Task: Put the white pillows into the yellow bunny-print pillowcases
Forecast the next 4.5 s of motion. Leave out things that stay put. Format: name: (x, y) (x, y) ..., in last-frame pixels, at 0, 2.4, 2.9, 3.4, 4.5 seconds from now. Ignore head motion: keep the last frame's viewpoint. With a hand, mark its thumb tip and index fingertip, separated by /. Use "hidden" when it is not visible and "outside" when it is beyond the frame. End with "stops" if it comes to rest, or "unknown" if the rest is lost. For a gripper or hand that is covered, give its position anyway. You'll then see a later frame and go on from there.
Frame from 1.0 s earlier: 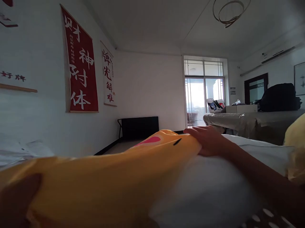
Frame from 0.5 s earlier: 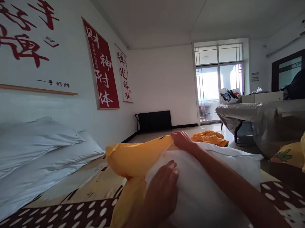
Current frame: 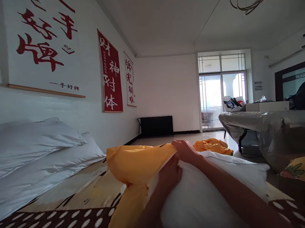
yellow bunny-print pillowcase: (138, 166) (136, 191) (130, 153) (145, 153) (184, 160)
white pillow: (205, 190) (212, 195) (205, 171) (217, 178) (204, 201)
left hand: (178, 168)/(180, 154) (114, 184)/(110, 183) (112, 136)/(97, 144) (127, 141)/(120, 141) (190, 190)/(191, 187)
right hand: (177, 151)/(175, 151) (181, 177)/(177, 173) (186, 131)/(193, 129) (191, 133)/(198, 132) (210, 173)/(211, 168)

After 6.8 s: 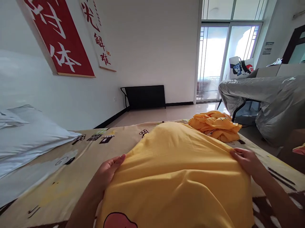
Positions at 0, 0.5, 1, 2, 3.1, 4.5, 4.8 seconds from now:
yellow bunny-print pillowcase: (177, 177) (181, 214) outside (185, 199) hidden (176, 154) (175, 165)
left hand: (128, 154)/(133, 161) (123, 161)/(117, 170) (127, 209)/(124, 210) (151, 176)/(149, 166) (17, 207)/(57, 166) (131, 166)/(132, 171) (115, 175)/(112, 178)
right hand: (227, 153)/(226, 158) (234, 155)/(229, 158) (232, 181)/(227, 176) (198, 165)/(198, 153) (301, 164)/(278, 155) (213, 148)/(213, 152) (223, 150)/(224, 155)

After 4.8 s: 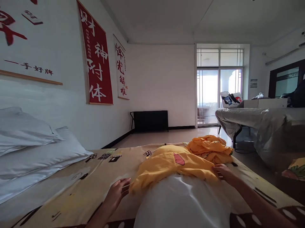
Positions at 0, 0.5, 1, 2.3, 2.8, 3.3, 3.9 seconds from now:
yellow bunny-print pillowcase: (173, 163) (173, 160) (172, 155) stops
white pillow: (183, 203) (183, 203) (183, 203) (177, 204) (168, 175) (182, 186) (175, 185)
left hand: (133, 178)/(129, 183) (140, 150)/(138, 156) (137, 161)/(137, 159) outside/(151, 226) (128, 165)/(131, 172) (161, 181)/(165, 183) (185, 196)/(176, 208)
right hand: (212, 166)/(213, 171) (201, 140)/(199, 144) (207, 153)/(205, 151) (206, 198)/(197, 182) (207, 163)/(206, 163) (205, 168)/(203, 168) (182, 194)/(183, 200)

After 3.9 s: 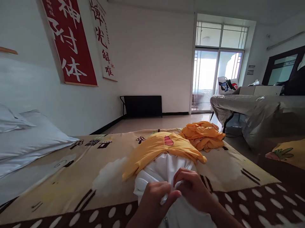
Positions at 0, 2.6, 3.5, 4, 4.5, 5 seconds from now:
yellow bunny-print pillowcase: (163, 148) (163, 148) (163, 148) (163, 148) (163, 148) (162, 157)
white pillow: (168, 177) (169, 191) (187, 193) (185, 194) (183, 192) (175, 192)
left hand: (178, 188)/(167, 200) (165, 186)/(174, 185) (179, 198)/(182, 186) (173, 188)/(178, 187) (173, 188)/(178, 185) (159, 173)/(162, 168)
right hand: (175, 185)/(176, 191) (168, 215)/(176, 227) (198, 168)/(203, 181) unknown

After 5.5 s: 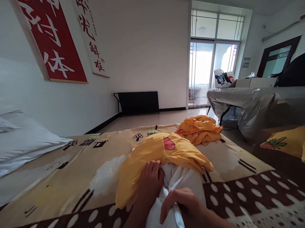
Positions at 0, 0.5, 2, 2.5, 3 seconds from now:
yellow bunny-print pillowcase: (160, 153) (161, 153) (153, 154) (151, 154) (145, 152)
white pillow: (175, 187) (172, 195) (175, 189) (163, 188) (165, 172)
left hand: (158, 167)/(160, 164) (155, 166)/(158, 166) (167, 180)/(163, 170) (157, 168)/(149, 174) (147, 172)/(139, 173)
right hand: (169, 210)/(168, 217) (168, 178)/(170, 181) unknown

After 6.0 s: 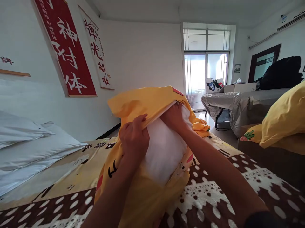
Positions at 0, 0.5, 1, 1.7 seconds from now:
yellow bunny-print pillowcase: (143, 149) (140, 149) (154, 141) (153, 187)
white pillow: (163, 149) (165, 146) (166, 143) (150, 167)
left hand: (140, 128)/(146, 118) (164, 135)/(168, 123) (135, 163)/(133, 149) (129, 151)/(129, 148)

